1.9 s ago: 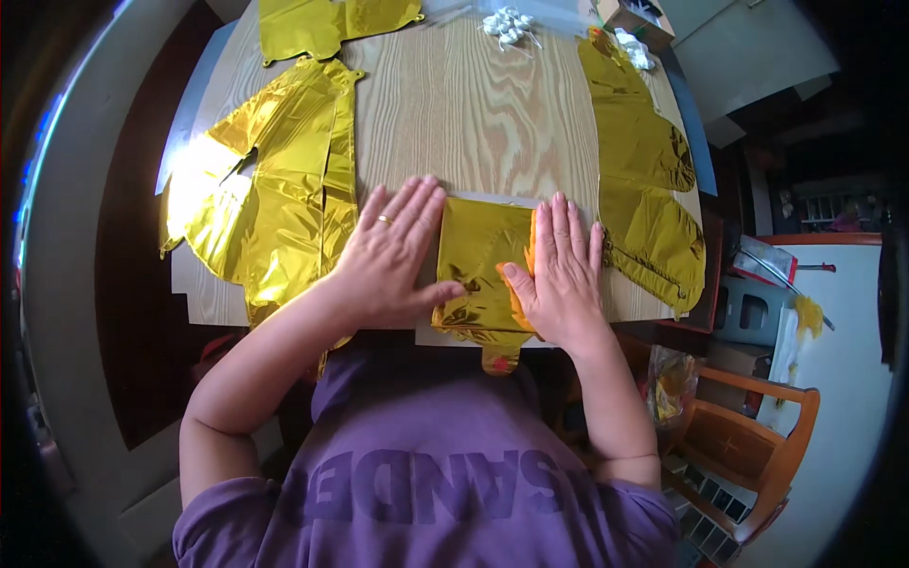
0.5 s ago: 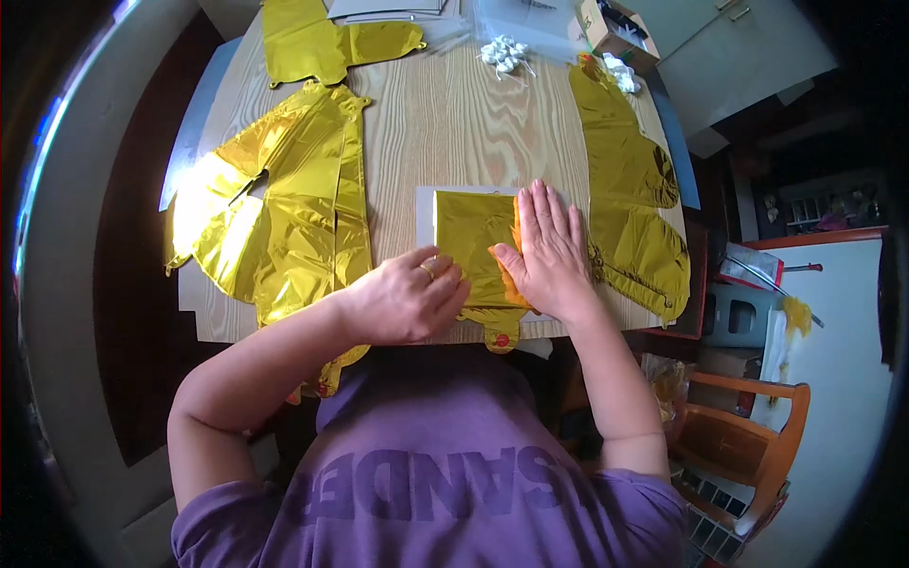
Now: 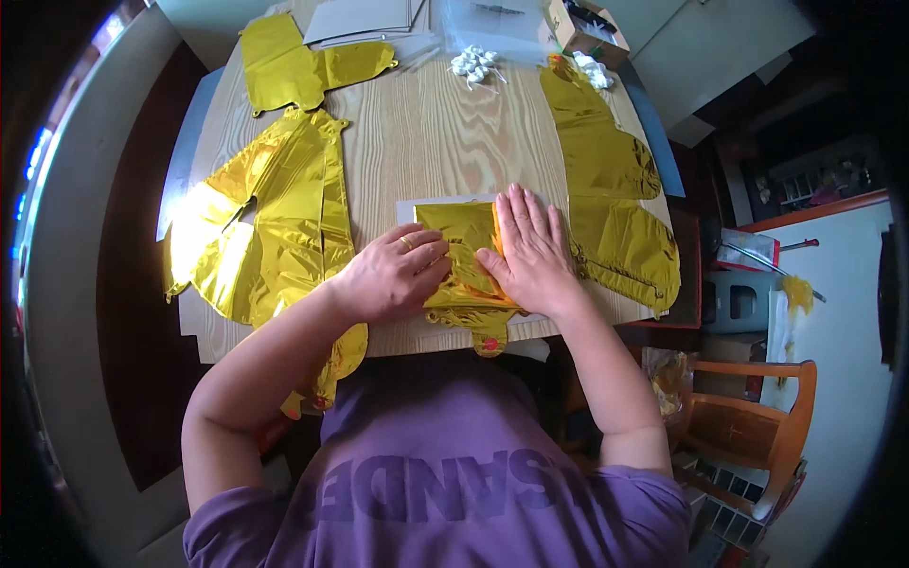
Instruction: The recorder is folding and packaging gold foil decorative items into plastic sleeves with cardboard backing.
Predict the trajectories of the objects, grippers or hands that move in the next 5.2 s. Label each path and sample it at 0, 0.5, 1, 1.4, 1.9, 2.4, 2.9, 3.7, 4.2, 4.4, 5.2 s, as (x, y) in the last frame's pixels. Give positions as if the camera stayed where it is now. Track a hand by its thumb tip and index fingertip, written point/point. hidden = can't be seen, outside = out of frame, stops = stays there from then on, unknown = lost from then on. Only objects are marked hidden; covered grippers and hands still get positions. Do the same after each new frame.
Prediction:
folded gold foil balloon: (466, 258) (476, 255) (475, 254) (474, 256) (474, 259) (473, 255) (478, 249) (487, 273) (493, 255) (491, 256) (469, 266)
small white ribbon roll: hidden hidden (501, 118) (522, 145) (524, 149) (533, 164) (555, 327) hidden hidden hidden hidden
white ribbon roll with loose tail: hidden hidden (476, 87) (489, 96) stops
left hand: (431, 281)/(448, 260) (429, 292)/(448, 263) (432, 293)/(448, 265) (435, 282)/(449, 259) (436, 282)/(450, 259) (430, 290)/(447, 257) (425, 255)/(441, 236) (425, 261)/(446, 244) (435, 252)/(450, 232) (437, 272)/(451, 255) (469, 302)/(450, 215)
right hand: (481, 251)/(507, 194) (500, 123)/(502, 113) (506, 129)/(511, 123) (531, 149)/(535, 151) (533, 151)/(535, 148) (537, 161)/(542, 158) (555, 329)/(555, 324) (516, 341)/(507, 321) (516, 268)/(528, 260) (531, 265)/(551, 255) (479, 267)/(498, 207)

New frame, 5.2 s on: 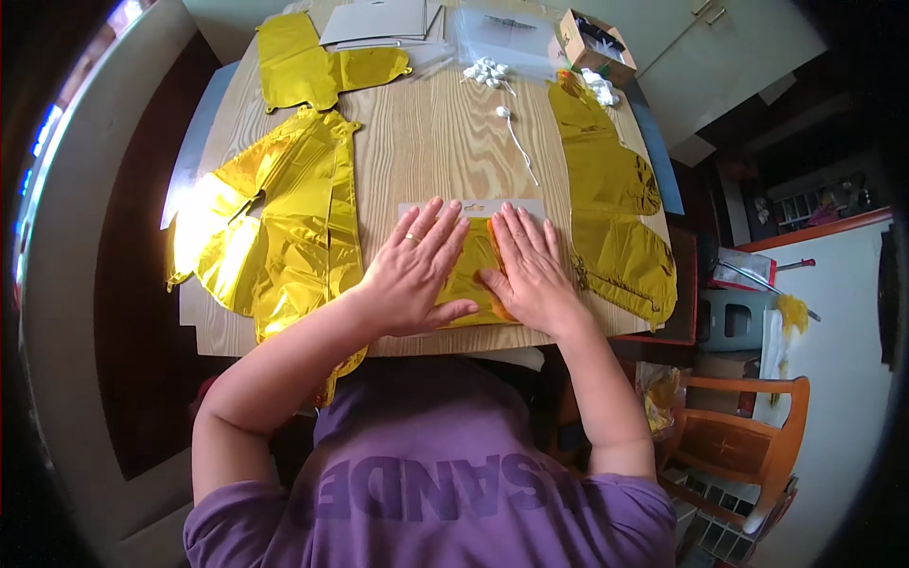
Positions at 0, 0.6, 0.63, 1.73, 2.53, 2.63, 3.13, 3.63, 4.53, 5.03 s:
folded gold foil balloon: (474, 270) (487, 263) (487, 260) (488, 252) (468, 289) (470, 310) (460, 315) (467, 323) (480, 341) (446, 357)
cardboard backing card: (474, 264) (485, 257) (485, 257) (485, 257) (471, 287) (472, 304) (463, 310) (469, 317) (484, 333) (448, 347)
clear plastic sleeve with warning text: hidden hidden hidden (518, 29) (412, 182) (385, 177) (383, 178) (386, 187) (388, 215) (365, 234)
left hand: (472, 306)/(457, 220) (468, 318)/(450, 229) (468, 319)/(450, 229) (455, 252)/(449, 180) (364, 190)/(380, 169) (374, 211)/(385, 194) (402, 221)/(399, 209) (402, 231)/(397, 228) (412, 271)/(412, 264) (439, 258)/(435, 242)
right hand: (483, 273)/(504, 215) (512, 200)/(519, 166) (524, 163)/(524, 144) outside/(540, 1) (474, 248)/(476, 217) (486, 256)/(487, 227) (487, 309)/(510, 263) (508, 355)/(489, 346) (514, 358)/(503, 357) (480, 368)/(469, 371)

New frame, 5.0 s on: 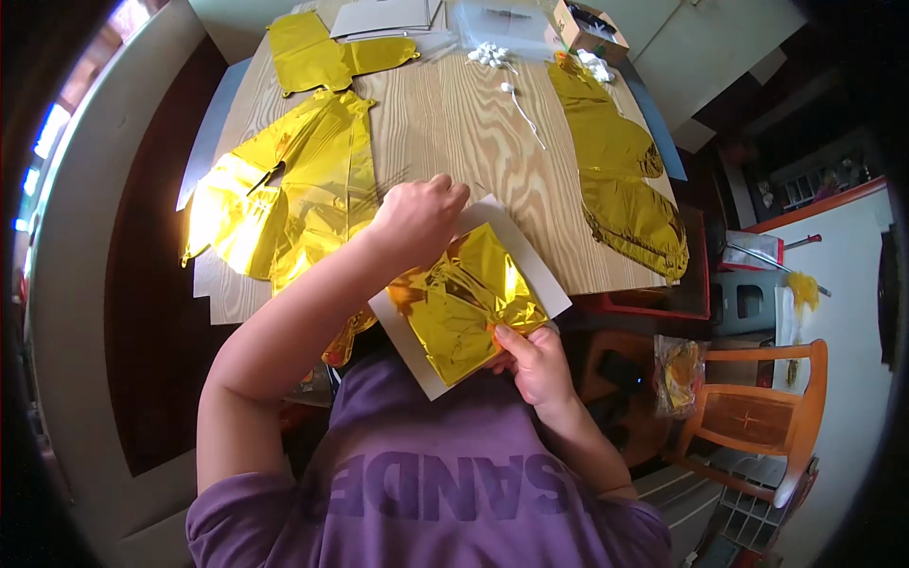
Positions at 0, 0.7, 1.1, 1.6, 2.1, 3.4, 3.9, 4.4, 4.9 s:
folded gold foil balloon: (467, 302) (461, 295) (465, 294) (442, 294) (451, 262) (477, 274) (479, 284) (475, 269) (485, 235)
cardboard backing card: (469, 298) (465, 290) (465, 291) (437, 280) (455, 255) (472, 286) (468, 303) (469, 268) (481, 238)
clear plastic sleeve with warning text: (381, 199) (370, 210) (370, 218) (400, 222) (450, 216) (471, 285) (469, 301) (471, 277) (481, 245)
left hand: (453, 218)/(449, 204) (452, 198)/(446, 193) (456, 215)/(448, 211) (461, 265)/(477, 237) (369, 207)/(392, 199) (426, 342)/(419, 299) (426, 394)/(376, 288) (428, 347)/(417, 310) (429, 324)/(405, 272)
right hand: (501, 323)/(490, 330) (497, 316)/(486, 321) (510, 309)/(499, 317) (471, 311)/(457, 315) (480, 311)/(465, 311) (537, 320)/(523, 303) (527, 393)/(561, 302) (527, 345)/(532, 306) (541, 307)/(564, 267)

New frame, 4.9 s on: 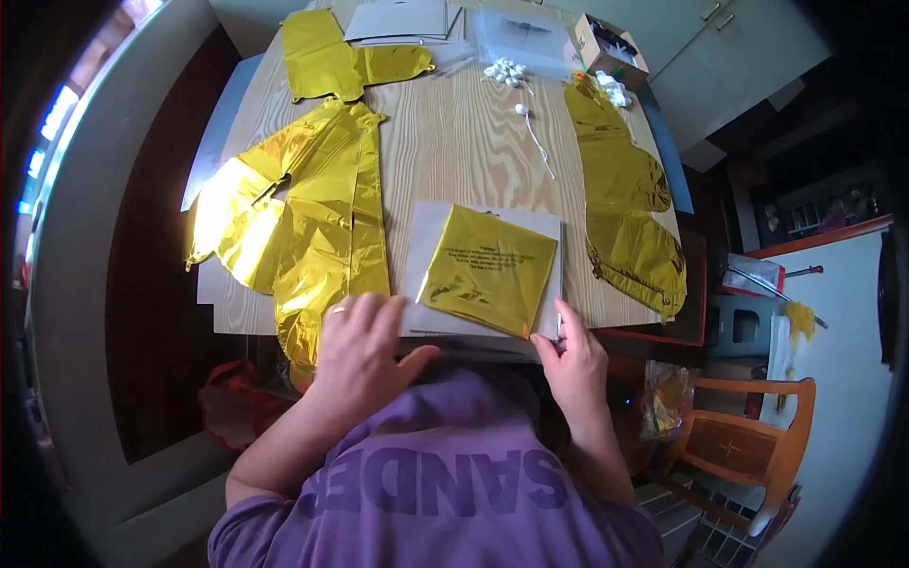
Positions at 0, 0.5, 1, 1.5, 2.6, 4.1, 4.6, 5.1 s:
folded gold foil balloon: (487, 270) (482, 256) (468, 253) (469, 259) (473, 255) (464, 239) stops
cardboard backing card: (483, 273) (478, 259) (469, 251) (471, 254) (475, 250) (467, 239) (461, 234) (457, 238)
clear plastic sleeve with warning text: (483, 273) (478, 263) (470, 256) (471, 259) (475, 255) (467, 243) (461, 236) (458, 243)
left hand: (427, 350)/(407, 301) (442, 311)/(442, 296) (436, 308)/(435, 297) (441, 319)/(444, 303) (445, 311)/(462, 268) (484, 309)/(517, 297) (487, 306)/(517, 282) (483, 318)/(498, 291)
right hand: (536, 337)/(561, 302) (471, 356)/(474, 329) (451, 355)/(449, 307) (494, 368)/(500, 347) (503, 339)/(494, 328) (538, 321)/(549, 308) (555, 226)/(562, 230) (454, 69)/(462, 72)

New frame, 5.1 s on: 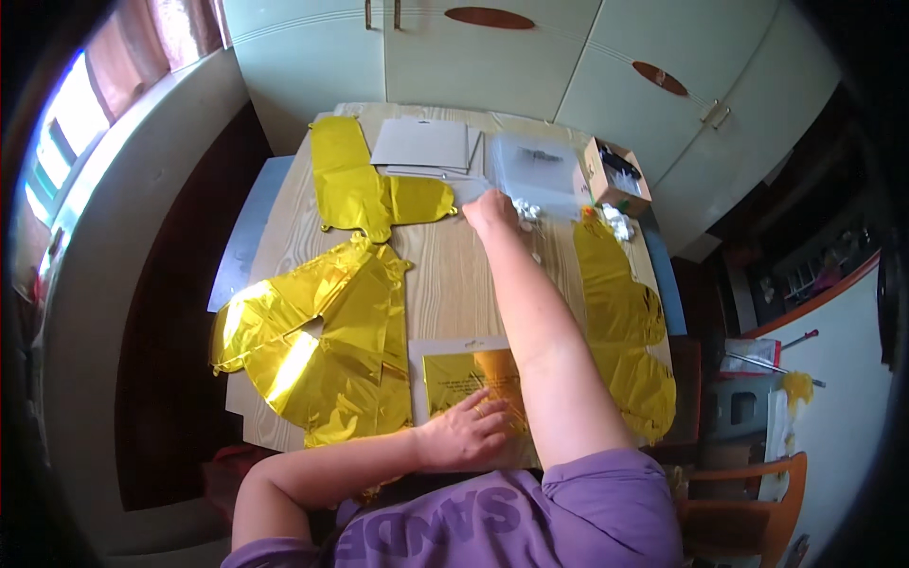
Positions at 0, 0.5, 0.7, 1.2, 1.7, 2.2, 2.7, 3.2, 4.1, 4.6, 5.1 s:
folded gold foil balloon: (474, 388) (477, 393) (470, 389) (473, 385) (474, 390) (475, 393) (478, 393) (478, 393) (477, 392) (482, 402) (478, 406)
cardboard backing card: (473, 383) (478, 389) (473, 386) (476, 381) (476, 387) (478, 390) (480, 391) (481, 391) (480, 391) (485, 400) (479, 404)
clear plastic sleeve with warning text: (473, 388) (478, 393) (473, 389) (475, 385) (476, 392) (477, 393) (480, 394) (481, 394) (480, 394) (484, 404) (480, 407)
clear plastic straw: hidden (506, 236) (539, 355) (525, 442) hidden hidden hidden hidden hidden hidden hidden
thin adhesive liner strip: hidden hidden hidden hidden hidden hidden hidden hidden hidden (531, 467) (400, 489)
left hand: (492, 453)/(506, 431) (490, 446)/(510, 425) (478, 443)/(493, 422) (490, 432)/(499, 418) (486, 446)/(498, 428) (487, 449)/(502, 432) (512, 459)/(528, 453) (509, 459)/(530, 452) (510, 459)/(531, 453) (512, 482)/(531, 461) (361, 502)/(362, 499)
right hand: (476, 206)/(482, 208) (500, 248)/(506, 252) (542, 346)/(539, 339) (537, 459)/(541, 456) (539, 461)/(549, 429) (544, 455)/(552, 442) (546, 467)/(553, 460) (534, 479)/(545, 477) (545, 464)/(553, 459) (537, 472)/(546, 469) (530, 463)/(537, 458)

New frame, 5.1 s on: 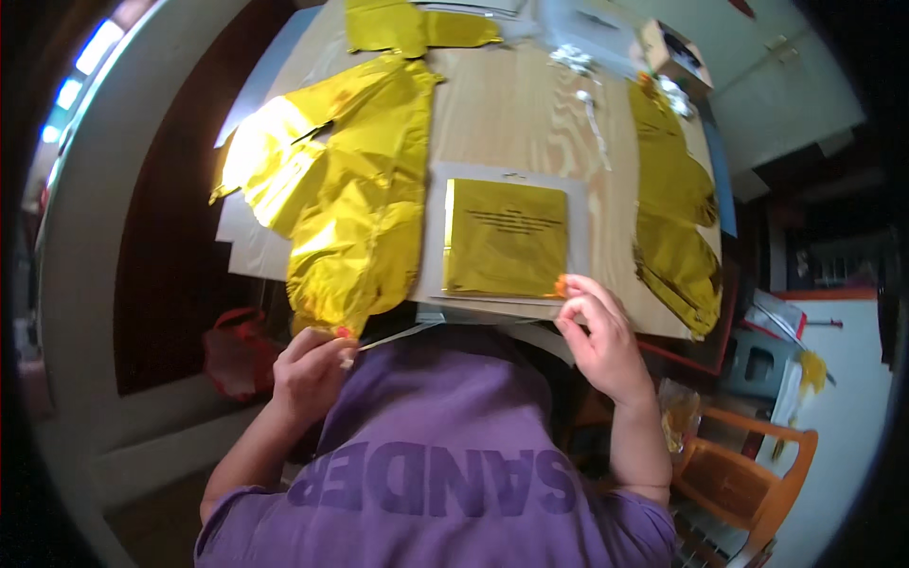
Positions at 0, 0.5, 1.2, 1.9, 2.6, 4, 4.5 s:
folded gold foil balloon: (506, 239) (511, 236) (510, 225) (508, 230) (518, 255) (504, 302) (504, 313)
cardboard backing card: (507, 236) (510, 234) (506, 223) (505, 227) (520, 252) (508, 298) (509, 309)
clear plastic sleeve with warning text: (507, 240) (509, 238) (507, 227) (505, 231) (519, 256) (508, 298) (509, 309)
left hand: (348, 348)/(350, 344) (289, 339)/(291, 341) (299, 314)/(312, 327) (246, 298)/(277, 315) (444, 317)/(448, 309) (478, 361)/(514, 337) (478, 372)/(513, 350)
right hand: (561, 319)/(570, 313) (578, 310)/(587, 314) (588, 297)/(594, 297) (597, 317)/(600, 311) (566, 340)/(573, 318) (555, 352)/(585, 324) (566, 348)/(616, 304)

